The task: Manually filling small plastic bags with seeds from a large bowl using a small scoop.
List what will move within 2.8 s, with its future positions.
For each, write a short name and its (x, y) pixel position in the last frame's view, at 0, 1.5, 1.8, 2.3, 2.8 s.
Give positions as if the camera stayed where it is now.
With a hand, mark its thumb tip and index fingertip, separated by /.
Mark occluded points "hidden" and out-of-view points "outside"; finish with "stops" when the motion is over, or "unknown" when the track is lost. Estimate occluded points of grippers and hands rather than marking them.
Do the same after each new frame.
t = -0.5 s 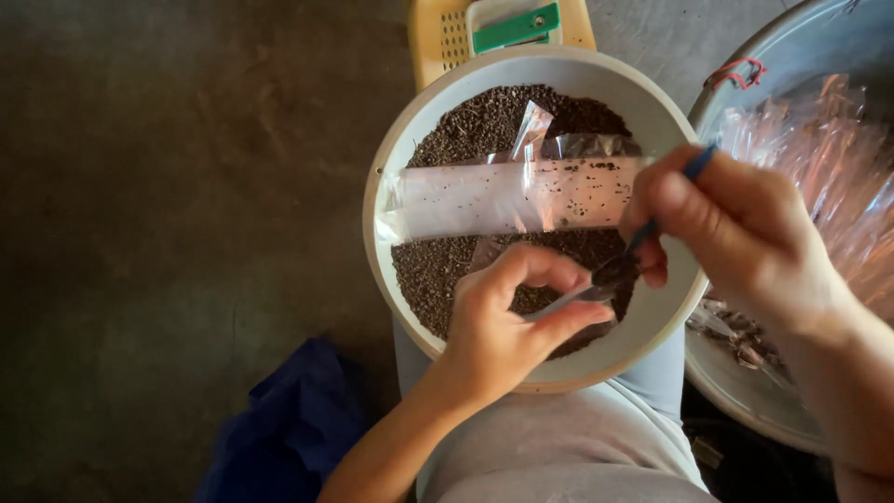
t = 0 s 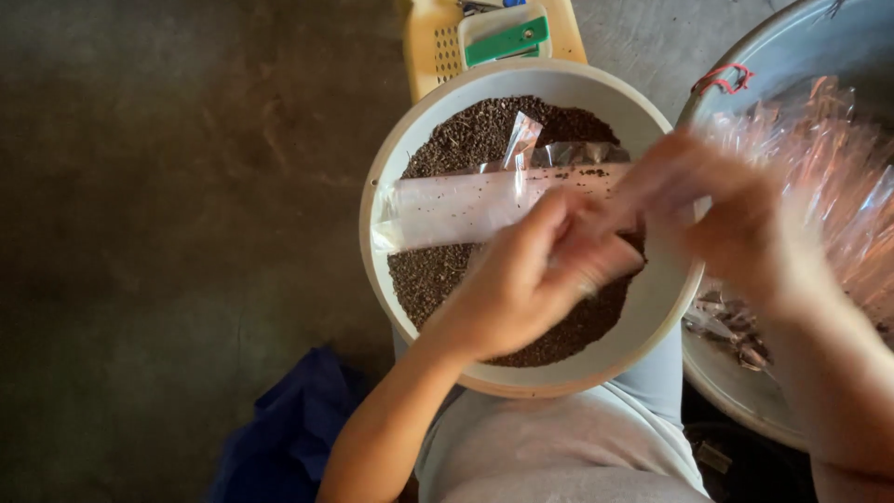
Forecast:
small blue-handled scoop: hidden (681, 275) (809, 233) (610, 218) (613, 220)
narrow clear plastic bag: hidden hidden hidden (535, 227) (493, 170)
left hand: (615, 272)/(606, 205) (462, 107)/(461, 95) (600, 234)/(613, 223) (594, 209)/(597, 190) (601, 220)/(588, 183)
right hand: (654, 208)/(652, 224) (658, 259)/(645, 245) (794, 230)/(806, 226) (579, 230)/(568, 220) (581, 239)/(571, 225)

